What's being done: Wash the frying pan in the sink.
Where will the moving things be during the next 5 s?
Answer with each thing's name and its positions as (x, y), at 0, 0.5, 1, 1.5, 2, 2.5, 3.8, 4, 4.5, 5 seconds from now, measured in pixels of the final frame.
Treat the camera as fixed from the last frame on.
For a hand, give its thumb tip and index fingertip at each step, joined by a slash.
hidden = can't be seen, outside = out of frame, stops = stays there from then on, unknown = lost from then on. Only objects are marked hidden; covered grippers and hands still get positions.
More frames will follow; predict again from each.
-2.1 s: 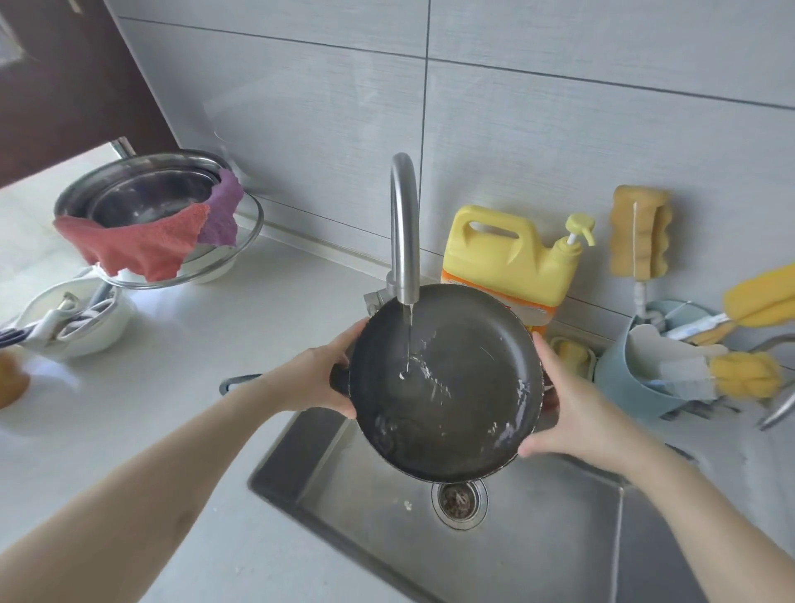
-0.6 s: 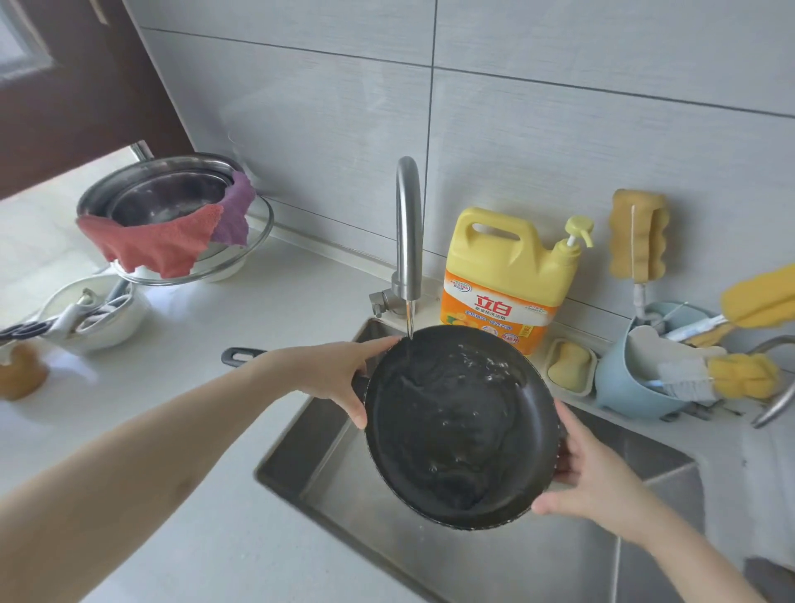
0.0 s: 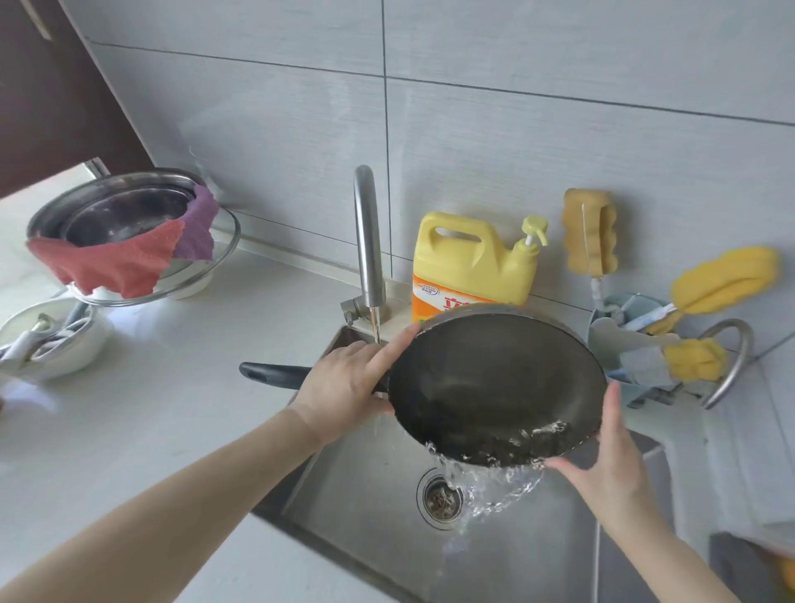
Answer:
black frying pan: (496, 387) (456, 394) (362, 379) (391, 372) (426, 379) (340, 382) (459, 395) (414, 390) (343, 387) (425, 384)
left hand: (396, 412)/(410, 316) (374, 415)/(354, 352) (297, 421)/(262, 363) (324, 412)/(297, 350) (355, 413)/(329, 348) (284, 424)/(246, 376) (374, 425)/(352, 358) (340, 428)/(313, 361) (282, 429)/(247, 380) (357, 420)/(327, 354)
right hand: (542, 462)/(612, 382) (522, 463)/(554, 361) (439, 427)/(446, 332) (462, 421)/(472, 329) (494, 440)/(504, 338) (423, 421)/(418, 328) (527, 468)/(547, 356) (484, 452)/(494, 347) (422, 432)/(420, 333) (494, 444)/(504, 344)

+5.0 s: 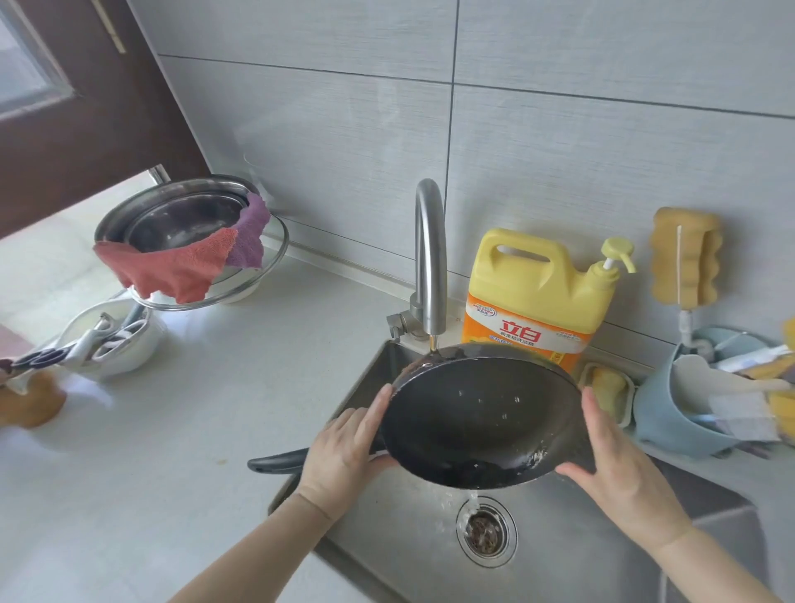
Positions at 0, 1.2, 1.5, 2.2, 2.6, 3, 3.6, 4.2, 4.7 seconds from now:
black frying pan: (482, 416) (454, 415) (528, 424) (472, 423) (390, 422) (450, 419) (449, 421) (426, 423) (540, 421)
left hand: (406, 450)/(378, 377) (383, 457)/(354, 383) (438, 452)/(412, 375) (397, 467)/(368, 376) (324, 465)/(292, 403) (385, 458)/(351, 389) (371, 456)/(337, 387) (366, 464)/(330, 401) (444, 439)/(414, 361)
right hand: (555, 487)/(575, 380) (532, 479)/(550, 374) (599, 516)/(632, 387) (550, 493)/(566, 382) (476, 468)/(477, 369) (530, 482)/(542, 373) (532, 488)/(538, 375) (512, 474)/(520, 375) (618, 498)/(663, 382)

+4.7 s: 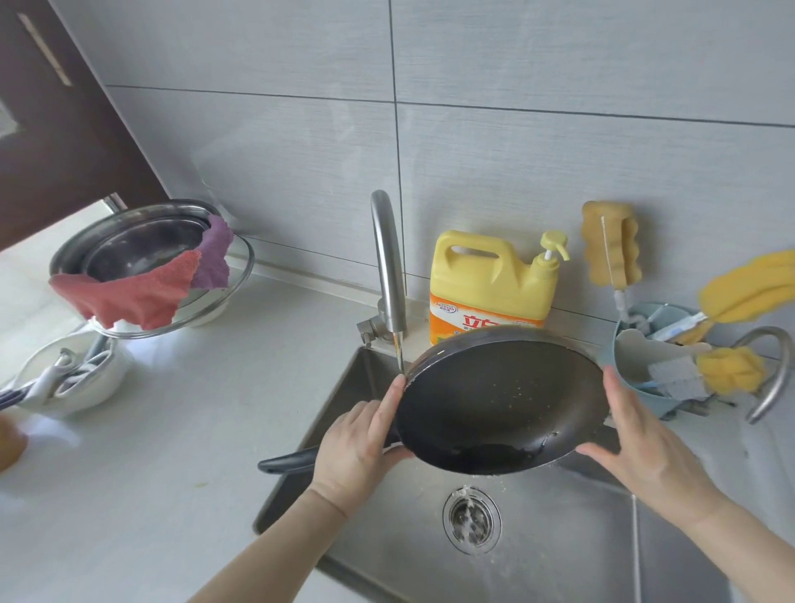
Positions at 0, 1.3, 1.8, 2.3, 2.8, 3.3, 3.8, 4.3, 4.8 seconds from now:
black frying pan: (501, 402) (455, 459) (395, 457) (460, 410) (409, 441) (469, 459) (470, 433) (524, 370) (501, 406)
left hand: (415, 430)/(381, 359) (360, 488)/(392, 394) (311, 459)/(346, 363) (375, 462)/(381, 362) (327, 446)/(362, 353) (379, 481)/(401, 386) (397, 451)/(410, 353) (415, 405)/(396, 338) (417, 452)/(405, 356)
right hand: (579, 465)/(600, 353) (550, 514)/(519, 385) (469, 547)/(471, 421) (555, 455)/(514, 322) (474, 530)/(485, 405) (557, 527)/(519, 396) (525, 517)/(556, 391) (595, 405)/(656, 351) (571, 477)/(602, 359)

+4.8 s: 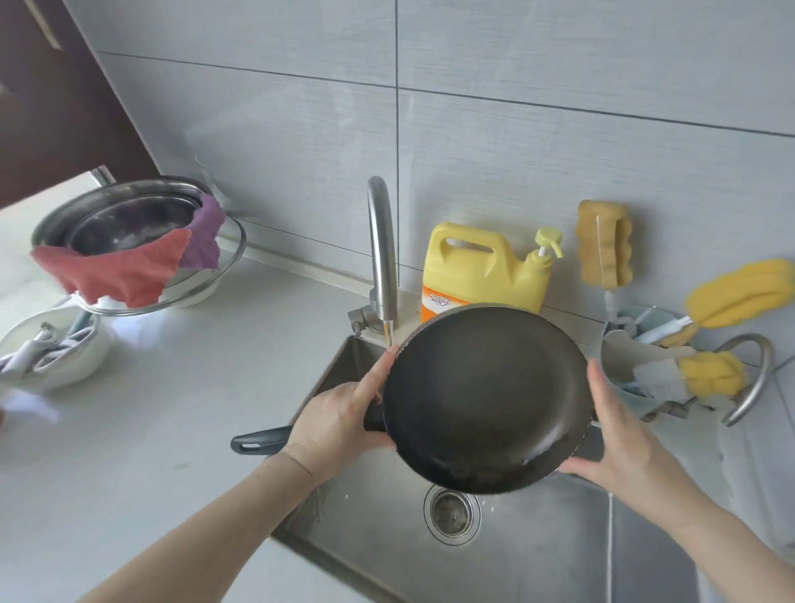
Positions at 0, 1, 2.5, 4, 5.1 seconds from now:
black frying pan: (487, 399) (385, 449) (452, 438) (534, 363) (522, 496)
left hand: (402, 442)/(394, 345) (308, 435)/(349, 351) (362, 461)/(379, 361) (380, 386)/(350, 327) (443, 506)/(469, 420)
right hand: (552, 472)/(589, 357) (448, 544)/(456, 427) (537, 495)/(514, 373) (626, 409)/(697, 365) (585, 573)/(610, 468)

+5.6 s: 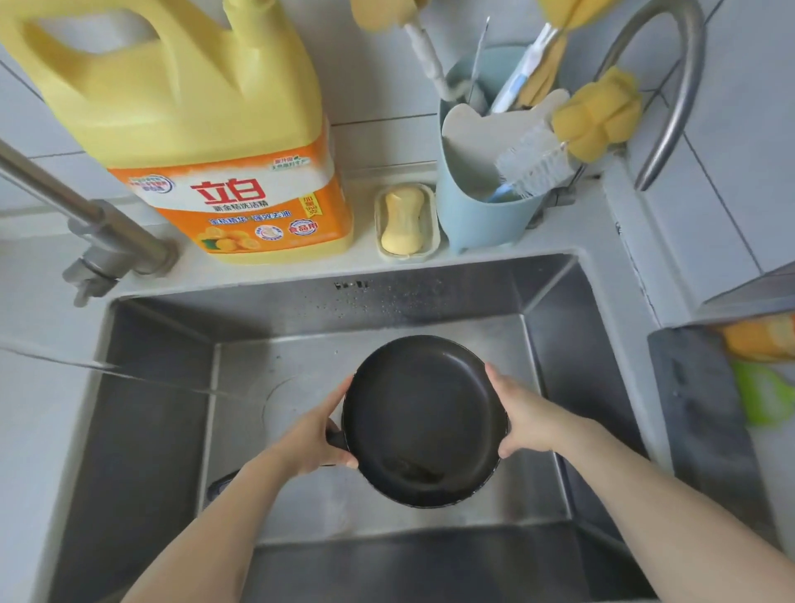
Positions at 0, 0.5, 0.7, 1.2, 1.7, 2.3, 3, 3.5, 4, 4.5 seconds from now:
black frying pan: (425, 420) (425, 419) (431, 420) (429, 420) (429, 419) (426, 422) (390, 463) hidden hidden hidden
left hand: (356, 463)/(357, 371) (361, 457)/(357, 377) (297, 419)/(282, 395) (79, 282)/(92, 297) (129, 291)/(106, 292) (364, 476)/(347, 391) (267, 554)/(284, 400) unknown
right hand: (500, 456)/(487, 360) (500, 448)/(486, 358) (497, 445)/(487, 357) (497, 444)/(489, 355) (496, 447)/(485, 358) (493, 458)/(482, 364) (525, 521)/(490, 348) unknown

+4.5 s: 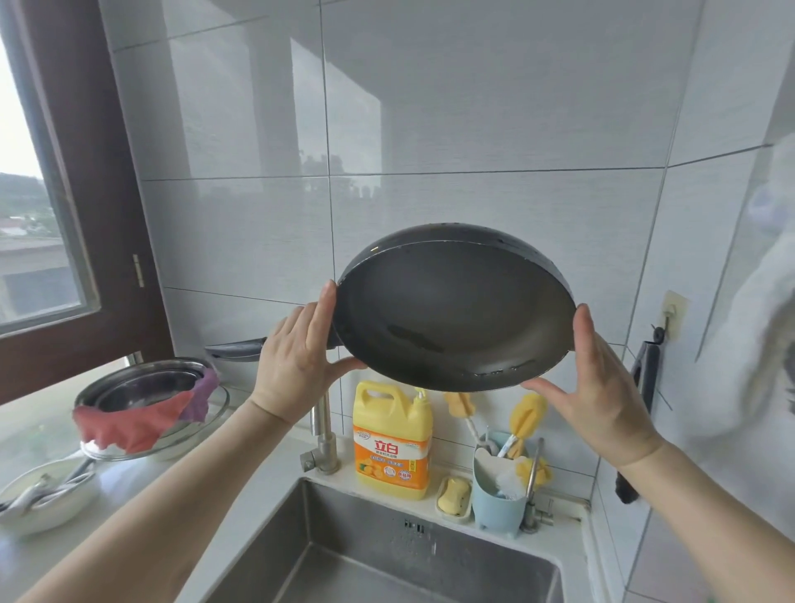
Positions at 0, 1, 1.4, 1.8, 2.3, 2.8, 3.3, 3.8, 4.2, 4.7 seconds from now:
black frying pan: (453, 308) (462, 385) (459, 501) (483, 501) outside hidden hidden hidden hidden hidden
left hand: (365, 361)/(329, 282) (377, 433)/(383, 324) (371, 524)/(403, 445) (394, 503)/(441, 440) (510, 586)/(603, 532) unknown
right hand: (523, 380)/(573, 288) (530, 461)/(539, 342) (543, 541)/(524, 446) (574, 564)/(560, 467) outside unknown

